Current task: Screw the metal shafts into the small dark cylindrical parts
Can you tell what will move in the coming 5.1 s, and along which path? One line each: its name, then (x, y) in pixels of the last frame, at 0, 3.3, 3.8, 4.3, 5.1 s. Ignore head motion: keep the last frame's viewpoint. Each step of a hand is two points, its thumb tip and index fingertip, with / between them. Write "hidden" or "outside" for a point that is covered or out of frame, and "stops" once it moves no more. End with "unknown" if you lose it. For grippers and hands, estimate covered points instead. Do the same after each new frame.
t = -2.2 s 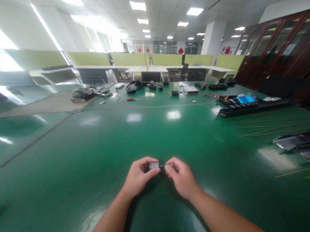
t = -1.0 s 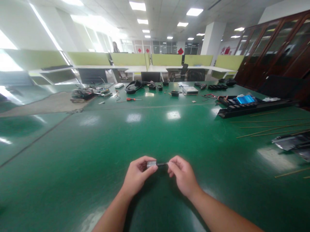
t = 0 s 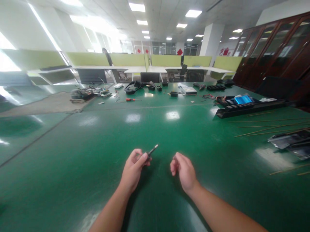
dark cylindrical part with metal shaft: hidden hidden hidden (87, 207) (158, 178)
right hand: (176, 152)/(173, 164) (163, 178)/(160, 178) (168, 187)/(166, 187) (168, 187)/(166, 187) (171, 187)/(168, 172)

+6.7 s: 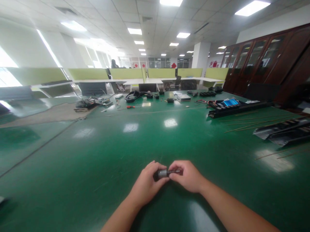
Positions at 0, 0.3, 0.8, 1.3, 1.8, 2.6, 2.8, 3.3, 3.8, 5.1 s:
dark cylindrical part with metal shaft: (163, 173) (163, 174) (163, 174) (163, 174) (161, 173) (160, 171) (160, 171) (159, 170) (159, 170) (150, 161)
left hand: (167, 178)/(167, 172) (167, 178)/(167, 172) (167, 178)/(166, 172) (166, 177)/(166, 171) (166, 177)/(165, 171) (164, 175)/(164, 168) (164, 174)/(164, 168) (163, 174)/(163, 167) (162, 173)/(162, 167) (155, 162)/(152, 153)
right hand: (171, 176)/(169, 175) (171, 176)/(169, 175) (172, 176)/(169, 175) (171, 175)/(169, 174) (171, 174)/(170, 174) (171, 171)/(171, 172) (171, 170)/(171, 172) (172, 169)/(172, 170) (173, 169)/(173, 169) (176, 160)/(175, 166)

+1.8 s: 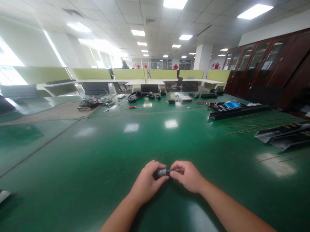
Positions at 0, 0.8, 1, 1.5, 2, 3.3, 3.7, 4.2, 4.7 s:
dark cylindrical part with metal shaft: (163, 172) (162, 171) (162, 170) (161, 169) (160, 169) (152, 161) (127, 163) (98, 200) outside
left hand: (166, 176)/(166, 171) (164, 175)/(165, 168) (164, 174)/(165, 168) (164, 173)/(164, 167) (163, 173)/(163, 167) (156, 162)/(153, 153) (133, 159)/(131, 155) unknown
right hand: (171, 174)/(171, 174) (172, 171)/(171, 172) (172, 170)/(172, 172) (173, 169)/(173, 170) (174, 169)/(173, 170) (177, 160)/(175, 167) (178, 155)/(181, 167) (174, 159)/(176, 170) (169, 177)/(166, 176)

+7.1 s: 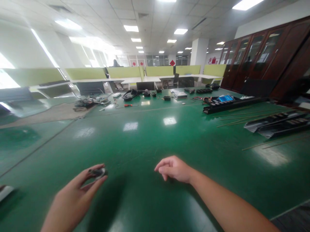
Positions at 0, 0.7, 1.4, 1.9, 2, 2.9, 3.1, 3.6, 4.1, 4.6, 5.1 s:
dark cylindrical part with metal shaft: hidden (147, 165) (152, 167) stops
right hand: (157, 171)/(155, 172) (161, 170)/(159, 158) (158, 170)/(155, 166) (158, 170)/(157, 168) (158, 170)/(157, 168) (159, 170)/(158, 168) (159, 171)/(159, 169) stops

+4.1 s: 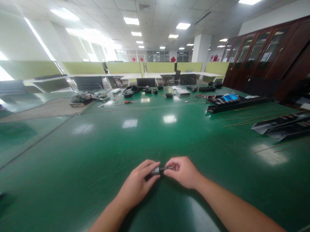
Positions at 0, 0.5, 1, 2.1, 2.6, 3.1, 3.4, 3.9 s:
left hand: (158, 175)/(163, 166) (157, 174)/(163, 165) (157, 174)/(162, 165) (157, 174)/(162, 165) (156, 174)/(161, 164) (155, 173)/(159, 164) stops

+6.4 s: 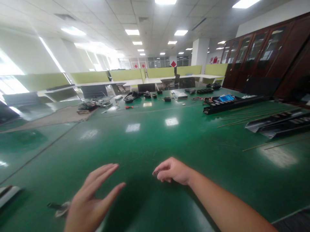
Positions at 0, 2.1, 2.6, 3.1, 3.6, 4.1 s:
dark cylindrical part with metal shaft: hidden hidden hidden (118, 158) (153, 163) (154, 166)
right hand: (156, 180)/(153, 176) (168, 152)/(169, 153) (166, 156)/(166, 156) (168, 154)/(167, 153) (166, 163)/(163, 156) (166, 167)/(162, 162)

